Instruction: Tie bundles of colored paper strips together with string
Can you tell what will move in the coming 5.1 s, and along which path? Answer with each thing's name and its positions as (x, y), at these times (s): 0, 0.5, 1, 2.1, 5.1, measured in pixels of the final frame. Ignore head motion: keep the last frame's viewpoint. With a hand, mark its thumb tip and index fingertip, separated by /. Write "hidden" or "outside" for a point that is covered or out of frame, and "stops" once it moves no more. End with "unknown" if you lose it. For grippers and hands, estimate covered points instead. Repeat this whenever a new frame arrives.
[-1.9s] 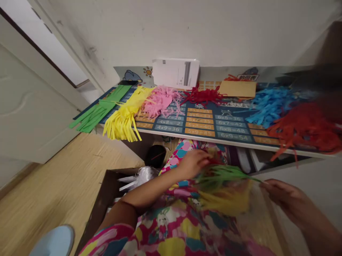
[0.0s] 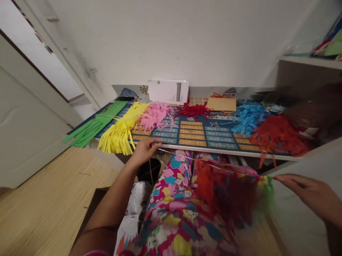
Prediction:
multicolored paper tassel bundle on white string: (232, 191) (215, 190) (186, 193) (205, 180) (195, 188)
left hand: (160, 144)/(160, 143) (223, 164)/(222, 164) (212, 170)/(210, 171) (207, 156)/(205, 161) (218, 176)/(215, 176)
right hand: (276, 178)/(276, 179) (245, 152)/(243, 160) (256, 174)/(253, 151) (216, 159)/(217, 167) (245, 190)/(248, 171)

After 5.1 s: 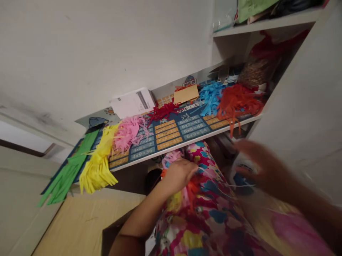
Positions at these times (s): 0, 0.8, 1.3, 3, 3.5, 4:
multicolored paper tassel bundle on white string: (181, 191) (190, 184) (192, 175) (158, 184) (166, 184) (186, 184)
left hand: (196, 169)/(196, 170) (198, 159)/(187, 145) (196, 175)/(190, 154) (161, 180)/(159, 173) (165, 184)/(162, 170) (183, 181)/(180, 173)
right hand: (221, 171)/(218, 153) (185, 171)/(185, 163) (187, 157)/(189, 155) (229, 174)/(225, 173) (174, 141)/(173, 145) (153, 161)/(151, 162)

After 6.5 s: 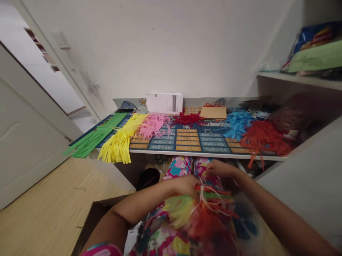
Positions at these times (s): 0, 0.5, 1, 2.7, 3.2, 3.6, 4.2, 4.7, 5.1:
multicolored paper tassel bundle on white string: (199, 208) (197, 176) (209, 138) (212, 138) stops
flat white cardboard package: (165, 103) (165, 103) (165, 103) (160, 103) (164, 91) (174, 157) (187, 181) (189, 182) (196, 186)
left hand: (197, 202)/(197, 191) (199, 169)/(199, 166) (198, 156)/(195, 151) unknown
right hand: (206, 173)/(213, 178) (203, 168)/(199, 168) (214, 127)/(216, 123) (177, 100)/(177, 100) (189, 101)/(191, 106) (196, 174)/(196, 171) (198, 175)/(197, 175) (190, 175)/(192, 173) (222, 181)/(225, 166)

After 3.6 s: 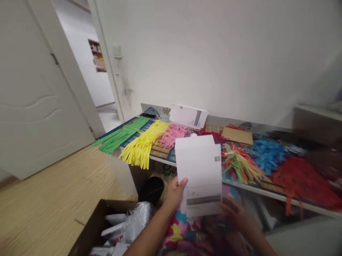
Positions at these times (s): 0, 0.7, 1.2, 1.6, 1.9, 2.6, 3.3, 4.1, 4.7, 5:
flat white cardboard package: (199, 175) (222, 211) (224, 215) (238, 223) (212, 214) (199, 198) (200, 197) (224, 221) (222, 217) (223, 223)
left hand: (187, 179)/(190, 177) (216, 185)/(213, 181) (221, 194)/(224, 195) (232, 218)/(216, 224) (197, 200)/(190, 200) (188, 199)/(186, 198) (191, 197)/(184, 196) (210, 235)/(216, 241) (210, 224)/(209, 227) (210, 229)/(209, 232)
right hand: (223, 201)/(220, 198) (227, 204)/(223, 203) (219, 202)/(219, 199) (256, 220)/(258, 201) (198, 229)/(198, 207) (188, 199)/(189, 196) (201, 197)/(198, 198) (238, 238)/(227, 204) (249, 212)/(238, 208) (248, 216)/(245, 198)

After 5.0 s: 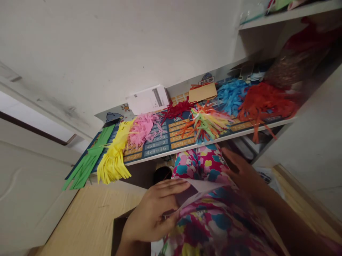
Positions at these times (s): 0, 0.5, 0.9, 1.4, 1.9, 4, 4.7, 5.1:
flat white cardboard package: (198, 191) (192, 194) (190, 198) (188, 196) (189, 191) (196, 174) (190, 186) (196, 191)
left hand: (178, 211)/(177, 215) (177, 218)/(175, 223) (178, 223)/(183, 225) (180, 215)/(191, 206) (181, 204)/(187, 197) (174, 177)/(175, 175) (165, 183)/(162, 182) (168, 195)/(168, 192)
right hand: (222, 166)/(218, 151) (201, 190)/(193, 179) (203, 195)/(197, 187) (202, 190)/(198, 183) (204, 186)/(202, 186) unknown

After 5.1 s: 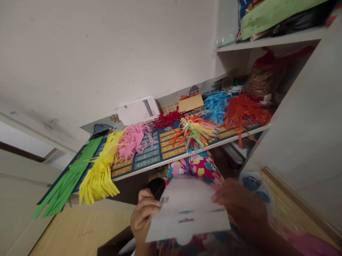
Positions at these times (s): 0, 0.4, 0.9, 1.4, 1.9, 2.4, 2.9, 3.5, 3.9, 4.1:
flat white cardboard package: (187, 208) (192, 198) (191, 193) (187, 188) stops
left hand: (158, 215)/(159, 211) (164, 213)/(167, 208) (176, 227)/(175, 216) (182, 219)/(180, 221) (187, 218)/(185, 230) (189, 217)/(193, 224) (189, 215)/(192, 232) (187, 217)/(187, 210) (190, 218)/(180, 201) (191, 218)/(180, 202)
right hand: (224, 204)/(216, 205) (222, 200)/(218, 200) (215, 210)/(217, 206) (207, 210)/(211, 211) (201, 208)/(206, 218) (198, 209)/(201, 216) (197, 204)/(201, 211) stops

